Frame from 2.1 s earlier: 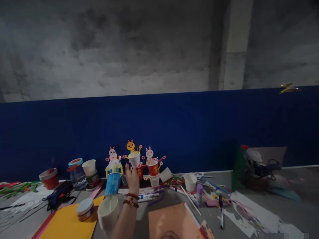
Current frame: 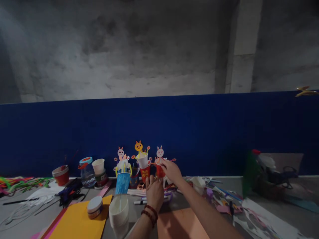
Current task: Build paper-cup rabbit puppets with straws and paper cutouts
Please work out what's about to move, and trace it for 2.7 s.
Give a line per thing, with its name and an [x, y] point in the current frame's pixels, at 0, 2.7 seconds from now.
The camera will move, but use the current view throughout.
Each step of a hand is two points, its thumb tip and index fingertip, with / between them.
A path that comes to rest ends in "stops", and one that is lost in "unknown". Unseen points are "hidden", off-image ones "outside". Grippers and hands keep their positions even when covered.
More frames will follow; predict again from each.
white rabbit puppet in red cup: [160, 166] outside
left hand: [160, 184]/[164, 181] outside
right hand: [158, 166]/[159, 164] outside

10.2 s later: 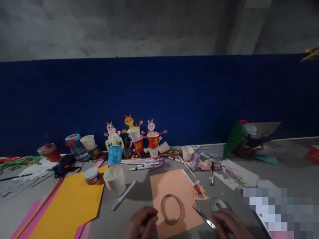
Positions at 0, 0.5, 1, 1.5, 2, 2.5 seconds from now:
rabbit puppet in blue cup: [115, 152] [115, 152] [90, 151] [77, 150] [60, 148] [105, 156]
single white paper cup: hidden hidden [110, 176] [113, 174] [116, 165] [156, 164]
left hand: [155, 215]/[157, 214] [105, 167]/[96, 163] [93, 158]/[95, 153] [78, 157]/[81, 152] [75, 150]/[74, 146] [108, 165]/[104, 153]

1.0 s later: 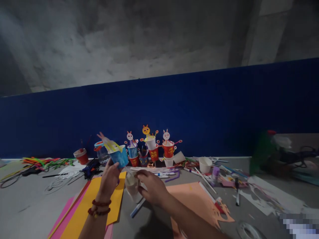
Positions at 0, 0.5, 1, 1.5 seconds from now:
rabbit puppet in blue cup: [118, 155] [108, 153] [98, 151] [128, 161]
single white paper cup: [132, 179] [134, 178] [137, 170] [175, 172]
left hand: [120, 161]/[121, 157] [109, 159]/[111, 155] [108, 153]/[106, 150] [131, 169]/[127, 157]
right hand: [139, 190]/[135, 182] [134, 189]/[136, 184] [141, 172]/[138, 173] [185, 176]/[181, 177]

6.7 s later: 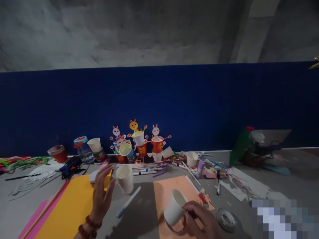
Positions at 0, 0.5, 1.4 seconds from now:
single white paper cup: [175, 207] [166, 209] [154, 202]
left hand: [115, 178]/[113, 170] [167, 225]/[164, 197] [156, 210]/[149, 189]
right hand: [187, 212]/[183, 213] [184, 218]/[182, 200] [169, 210]/[160, 195]

